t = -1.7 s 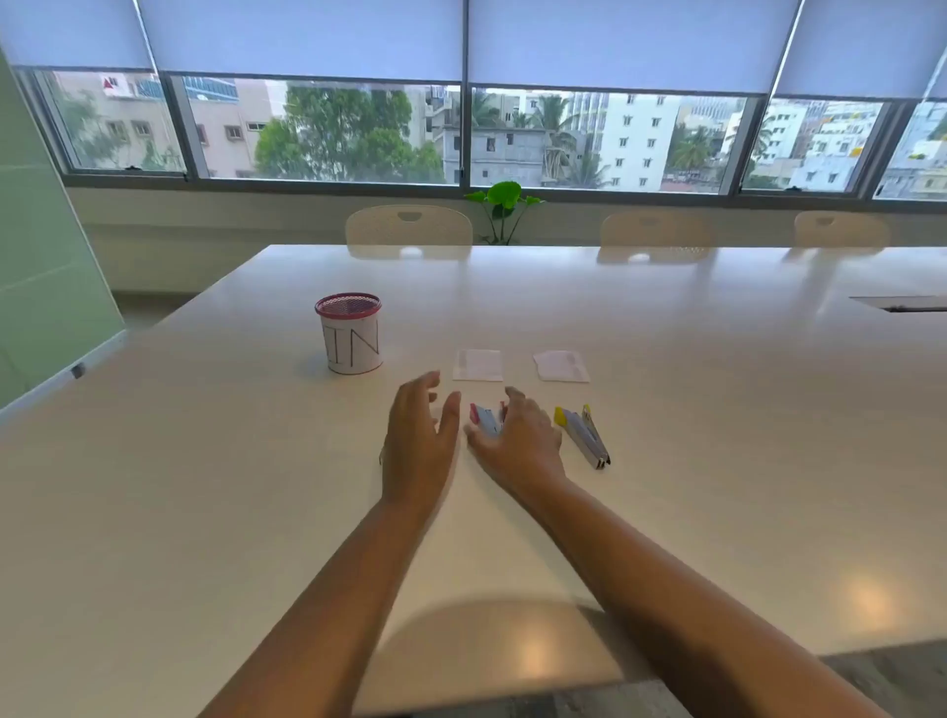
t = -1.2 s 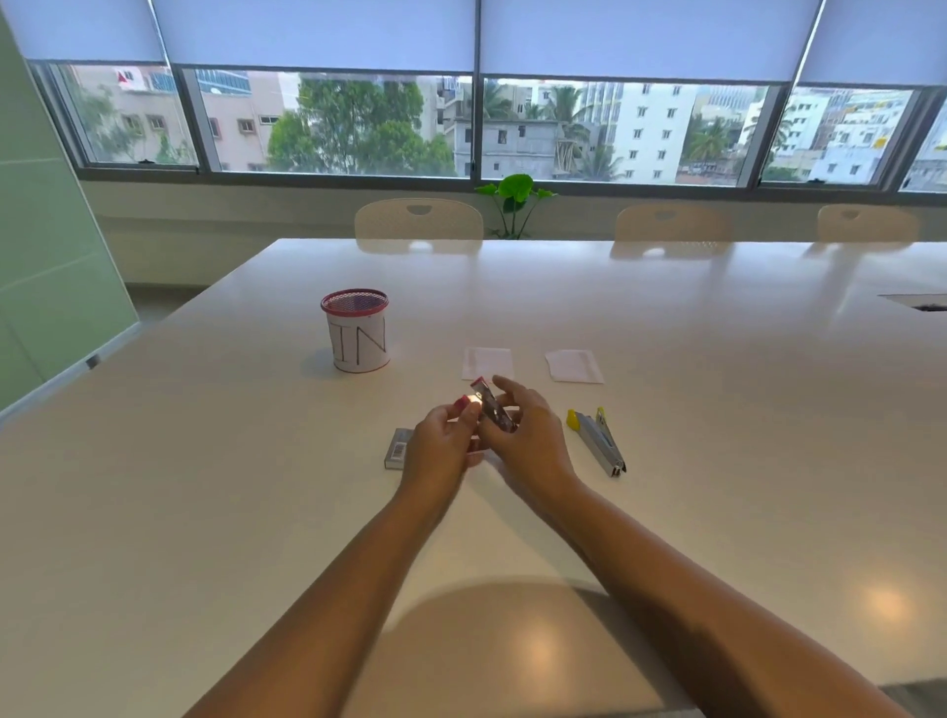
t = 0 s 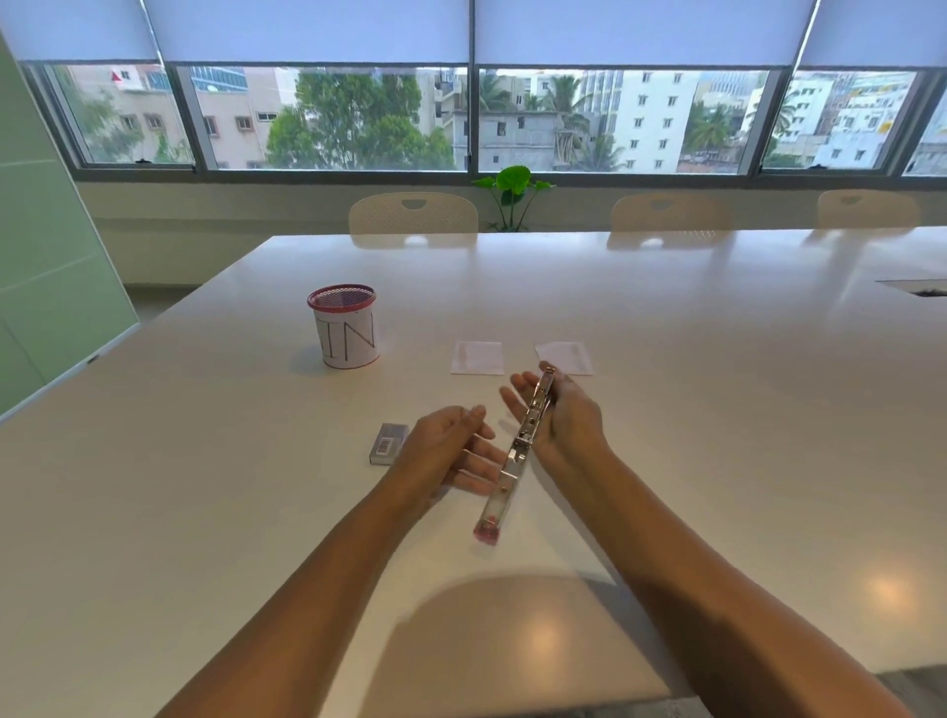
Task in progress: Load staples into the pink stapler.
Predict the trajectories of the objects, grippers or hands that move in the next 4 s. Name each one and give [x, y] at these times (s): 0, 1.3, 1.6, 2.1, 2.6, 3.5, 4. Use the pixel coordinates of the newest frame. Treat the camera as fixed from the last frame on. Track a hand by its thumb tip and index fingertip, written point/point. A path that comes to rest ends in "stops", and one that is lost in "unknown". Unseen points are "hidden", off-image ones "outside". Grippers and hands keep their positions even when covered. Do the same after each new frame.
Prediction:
pink stapler: [516, 456] [460, 449] [454, 446] [449, 434] [445, 435] [474, 463] [475, 469]
small staple box: [389, 444] [389, 444] [389, 444] [389, 444] [389, 444] [400, 419] [405, 407]
left hand: [485, 407]/[493, 435] [470, 405]/[479, 416] [463, 402]/[474, 427] [452, 405]/[464, 427] [476, 390]/[465, 440] [425, 412]/[379, 403] [418, 397]/[390, 387]
right hand: [552, 373]/[534, 364] [473, 386]/[478, 387] [463, 398]/[468, 380] [456, 406]/[458, 399] [453, 410]/[455, 408] [473, 419]/[468, 414] [474, 389]/[481, 381]

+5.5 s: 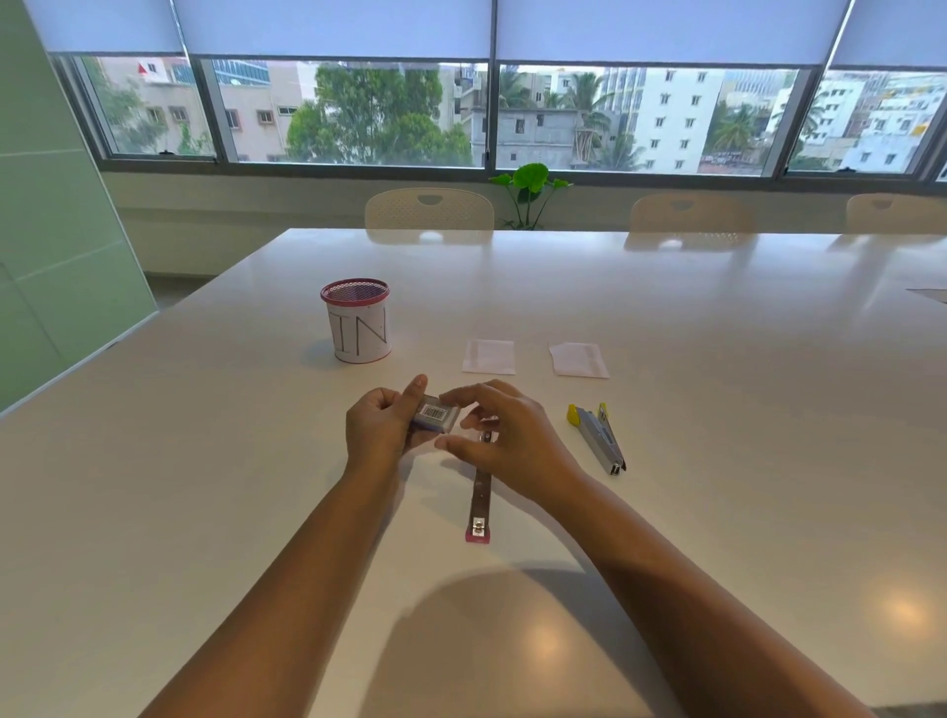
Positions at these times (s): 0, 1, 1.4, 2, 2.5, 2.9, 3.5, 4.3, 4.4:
left hand: [421, 375]/[417, 395] [404, 378]/[396, 389] [399, 378]/[389, 389] [398, 368]/[386, 379] [402, 378]/[393, 392] [404, 389]/[408, 409] [408, 383]/[413, 393] [450, 378]/[455, 391] [448, 379]/[456, 387]
right hand: [437, 436]/[439, 395] [448, 423]/[455, 380] [442, 424]/[454, 379] [465, 412]/[461, 395] [452, 433]/[445, 424] [459, 393]/[457, 398] [470, 397]/[455, 399] [454, 415]/[466, 419] [448, 417]/[465, 420]

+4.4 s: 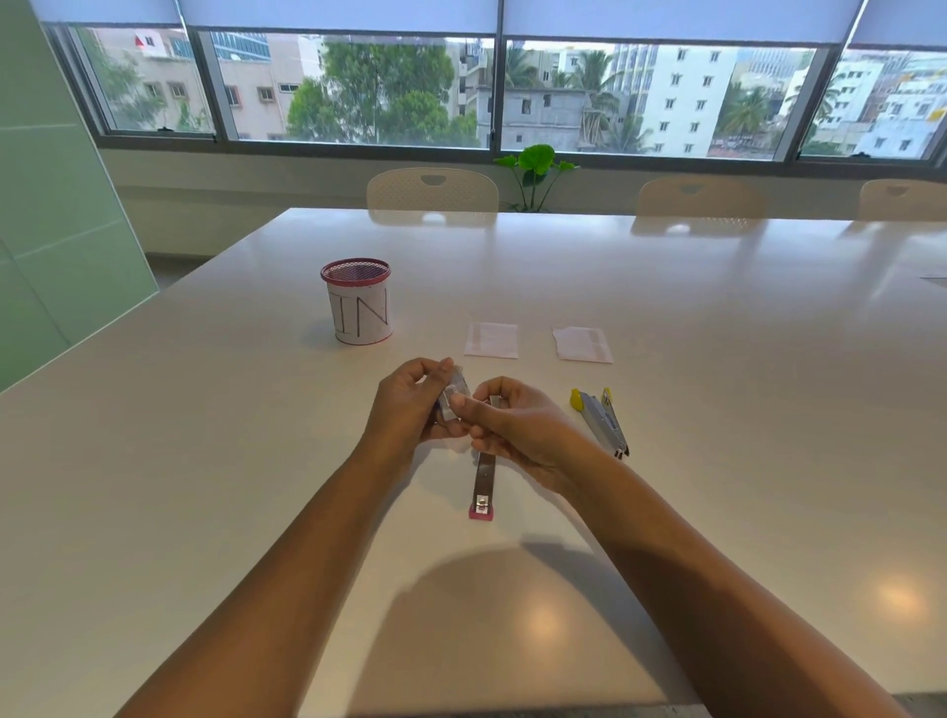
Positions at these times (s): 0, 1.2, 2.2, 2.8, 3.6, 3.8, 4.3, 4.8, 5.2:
pink stapler: [485, 463] [485, 463] [482, 415] stops
small staple box: [453, 395] hidden [380, 417] stops
left hand: [450, 361]/[458, 369] [473, 385]/[454, 368] [472, 419]/[467, 412] stops
right hand: [450, 399]/[467, 403] [515, 394]/[507, 386] [504, 394]/[508, 389] [495, 406]/[498, 403] [526, 395]/[493, 401] [531, 396]/[503, 402] [529, 399]/[486, 409] [560, 401]/[508, 400] [566, 397]/[523, 397]

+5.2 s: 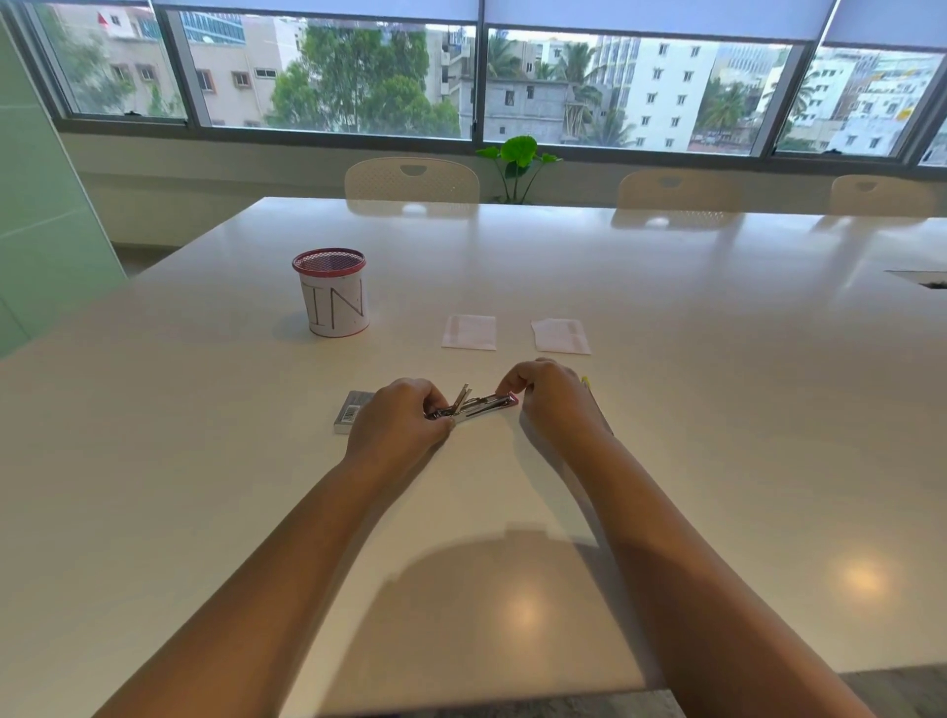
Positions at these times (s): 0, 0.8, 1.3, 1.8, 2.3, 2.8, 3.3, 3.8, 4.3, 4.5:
pink stapler: [459, 410] [458, 412] [450, 413] [467, 405] [489, 416] [511, 462] [501, 469] [474, 471] [431, 403] [441, 377]
left hand: [452, 418]/[446, 411] [461, 422]/[442, 403] [427, 418]/[409, 414] [457, 410]/[433, 399] [501, 406]/[496, 426] [452, 362]/[456, 408] [450, 386]/[449, 409] [416, 378]/[426, 403] [397, 376]/[411, 390] [365, 369]/[383, 381]
right hand: [542, 388]/[500, 389] [525, 371]/[490, 361] [504, 390]/[495, 368] [487, 369]/[513, 350] [493, 365]/[477, 372] [453, 401]/[457, 419] [436, 410]/[437, 421] [419, 399]/[436, 405] [419, 404]/[428, 381] [476, 336]/[486, 312]

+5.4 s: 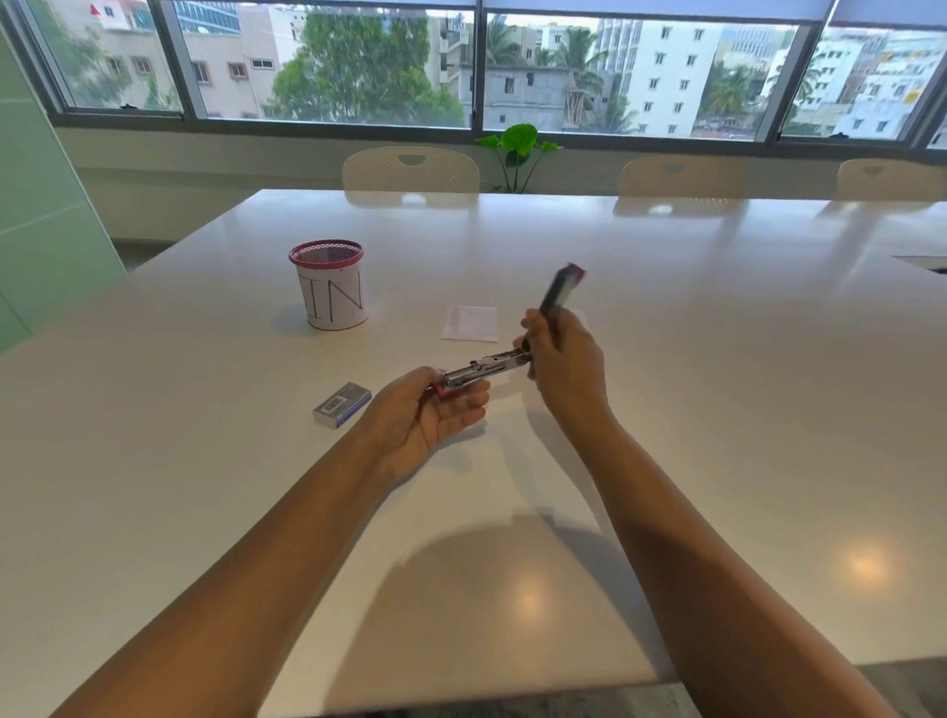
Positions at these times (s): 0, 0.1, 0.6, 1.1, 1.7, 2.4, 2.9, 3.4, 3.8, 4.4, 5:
pink stapler: [521, 352] [529, 341] [542, 337] [489, 361] [491, 373] [490, 380] [469, 364] [483, 354] [464, 339] [456, 324] [455, 319]
left hand: [449, 373]/[476, 376] [455, 377]/[477, 379] [492, 398]/[508, 399] [459, 378]/[470, 387] [465, 381]/[475, 393] [471, 390]/[483, 397] [431, 364]/[451, 381] [480, 390]/[486, 396] [463, 373]/[461, 380] [448, 359]/[462, 359] [444, 362]/[465, 355]
right hand: [532, 307]/[524, 319] [552, 300]/[536, 316] [571, 285]/[550, 302] [500, 330]/[528, 322] [462, 378]/[476, 362] [471, 377]/[478, 369] [478, 363]/[460, 339] [504, 351]/[474, 334] [454, 378]/[454, 359] [481, 335]/[473, 328] [466, 347]/[455, 330]

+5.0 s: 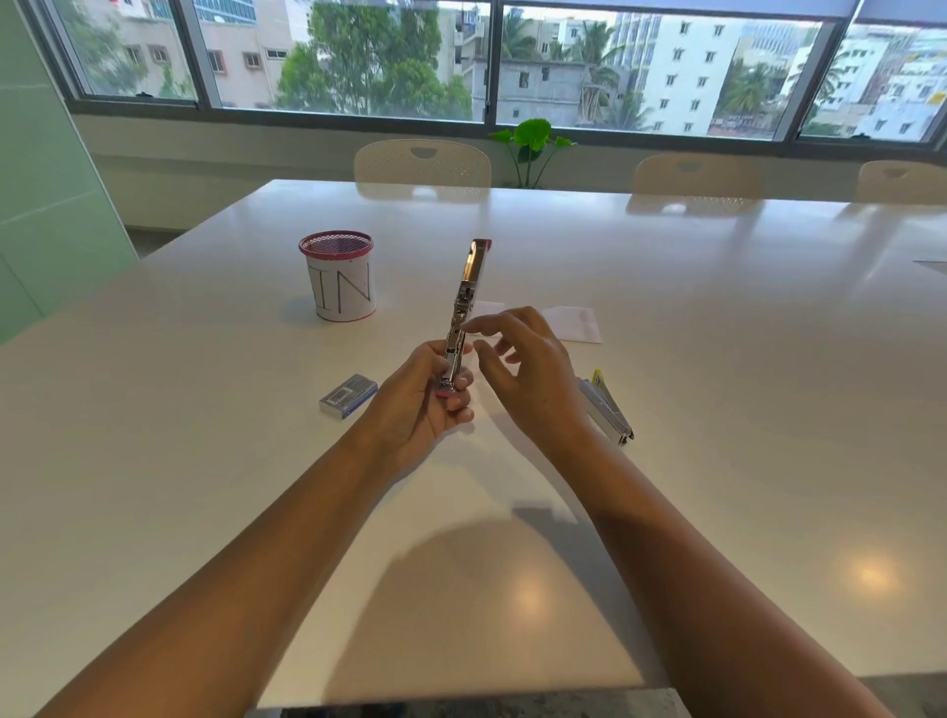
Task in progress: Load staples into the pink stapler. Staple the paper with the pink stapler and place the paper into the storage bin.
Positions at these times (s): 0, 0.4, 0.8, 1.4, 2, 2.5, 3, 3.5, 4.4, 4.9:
pink stapler: [463, 312] [461, 317] [478, 323] [482, 330] [484, 338] [458, 353] [480, 358] [473, 393] [502, 368] [492, 384]
left hand: [451, 356]/[472, 349] [452, 359]/[468, 358] [465, 364]/[468, 363] [465, 366]/[469, 375] [459, 372]/[478, 373] [448, 357]/[467, 367] [435, 332]/[484, 343] [464, 353]/[491, 355] [437, 340]/[453, 348] [447, 365]/[459, 352]
right hand: [474, 341]/[463, 324] [484, 338]/[469, 325] [464, 367]/[460, 353] [471, 363]/[473, 361] [515, 312]/[543, 303] [438, 374]/[441, 320] [435, 381]/[464, 324] [442, 373]/[455, 397] [492, 370]/[501, 375] [474, 386]/[506, 375]

